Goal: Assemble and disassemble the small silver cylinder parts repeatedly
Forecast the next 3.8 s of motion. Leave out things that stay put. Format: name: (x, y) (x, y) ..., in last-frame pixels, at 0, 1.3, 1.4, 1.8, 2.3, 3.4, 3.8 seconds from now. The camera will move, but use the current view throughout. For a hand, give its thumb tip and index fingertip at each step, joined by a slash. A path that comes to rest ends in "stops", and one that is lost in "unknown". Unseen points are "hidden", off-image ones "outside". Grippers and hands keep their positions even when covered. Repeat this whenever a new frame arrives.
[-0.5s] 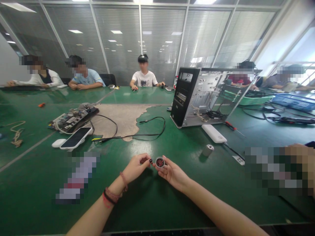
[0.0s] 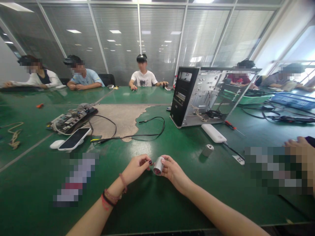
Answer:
silver cylinder with reddish interior: (158, 166) (157, 169) (157, 169) (156, 167) (156, 167) (155, 172) (155, 173)
left hand: (153, 163)/(152, 166) (156, 168)/(155, 167) (156, 170)/(156, 166) (155, 172)/(157, 166) (155, 172)/(157, 167) (155, 165)/(155, 170) (154, 165)/(155, 170)
right hand: (162, 160)/(162, 158) (158, 171)/(157, 162) (158, 172)/(155, 162) (157, 173)/(154, 160) (158, 174)/(155, 158) (159, 169)/(155, 169) (159, 169)/(155, 169)

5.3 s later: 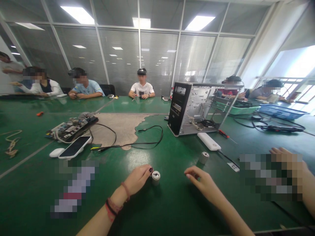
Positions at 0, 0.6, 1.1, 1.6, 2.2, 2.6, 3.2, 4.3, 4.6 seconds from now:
silver cylinder with reddish interior: (156, 178) (156, 178) (155, 178) (169, 165) (213, 169) stops
tiny metal nut: hidden hidden hidden (166, 182) (166, 182) (166, 182) (164, 184) (214, 162) hidden
left hand: (152, 168)/(154, 175) (151, 168)/(153, 175) (149, 166)/(151, 173) (147, 165)/(149, 171) (150, 167)/(150, 174) stops
right hand: (188, 176)/(185, 176) (169, 182)/(164, 186) (157, 185)/(152, 173) (172, 169)/(170, 160) (213, 171)/(219, 160) (212, 170)/(218, 159) (167, 185)/(165, 184) (215, 165)/(212, 160) (212, 158)/(211, 155)

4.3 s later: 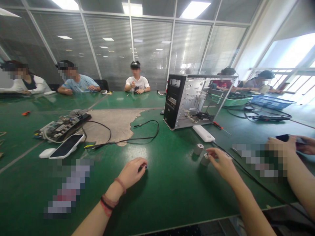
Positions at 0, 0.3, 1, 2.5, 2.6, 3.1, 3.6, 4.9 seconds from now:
silver cylinder with gray interior: (198, 149) (198, 149) (184, 147) (152, 171) (152, 171) (158, 163) (160, 163) (156, 165)
right hand: (209, 156)/(206, 152) (206, 150)/(205, 146) (185, 147)/(186, 144) (154, 169)/(154, 162) (155, 166)/(155, 162) (159, 157)/(155, 161) (160, 157)/(155, 163) (159, 158)/(159, 160)

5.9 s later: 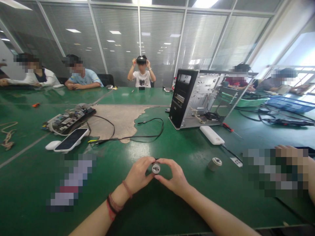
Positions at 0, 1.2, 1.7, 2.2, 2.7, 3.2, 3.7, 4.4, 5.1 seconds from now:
silver cylinder with gray interior: (156, 169) (153, 170) (153, 170) (154, 170) (154, 170) (154, 169) (175, 150) (207, 150) (206, 151)
tiny metal nut: hidden hidden hidden (161, 166) (160, 174) stops
left hand: (156, 172)/(157, 163) (154, 175)/(154, 170) (154, 175)/(154, 170) (153, 177)/(155, 167) (143, 170)/(150, 166) (142, 167)/(148, 166) (144, 166)/(147, 166) stops
right hand: (157, 177)/(160, 163) (158, 169)/(154, 166) (156, 167)/(153, 167) (162, 166)/(162, 167) (162, 176)/(159, 175) (153, 177)/(153, 166) (175, 153)/(176, 147) (206, 151)/(207, 148) (161, 179)/(159, 174)

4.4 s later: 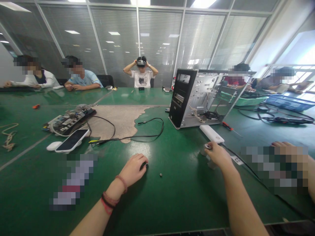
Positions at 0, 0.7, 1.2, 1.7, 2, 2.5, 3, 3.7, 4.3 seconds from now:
silver cylinder with reddish interior: (213, 163) (213, 163) (213, 163) (213, 163) (213, 163) (213, 163) (215, 162) (215, 163) (204, 159)
tiny metal nut: (160, 175) (160, 173) (187, 157) (208, 145) (207, 145) (209, 145) hidden hidden hidden
right hand: (207, 149)/(207, 147) (162, 177)/(160, 173) (188, 147)/(186, 145) (210, 145)/(209, 145) (209, 146)/(207, 145) (210, 147)/(210, 144) (212, 162)/(216, 154) (213, 164)/(219, 157) (203, 161)/(205, 153)

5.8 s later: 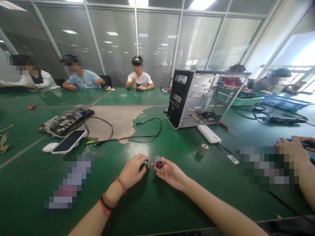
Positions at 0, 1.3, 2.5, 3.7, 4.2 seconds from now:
silver cylinder with reddish interior: (159, 164) (157, 166) (153, 170) stops
left hand: (145, 165)/(150, 164) (146, 166)/(150, 166) (151, 173)/(151, 165) (151, 175)/(154, 166) (151, 176)/(153, 168)
right hand: (161, 158)/(156, 161) (160, 158)/(158, 160) (155, 175)/(155, 159) (159, 167)/(154, 163) (154, 167)/(151, 166)

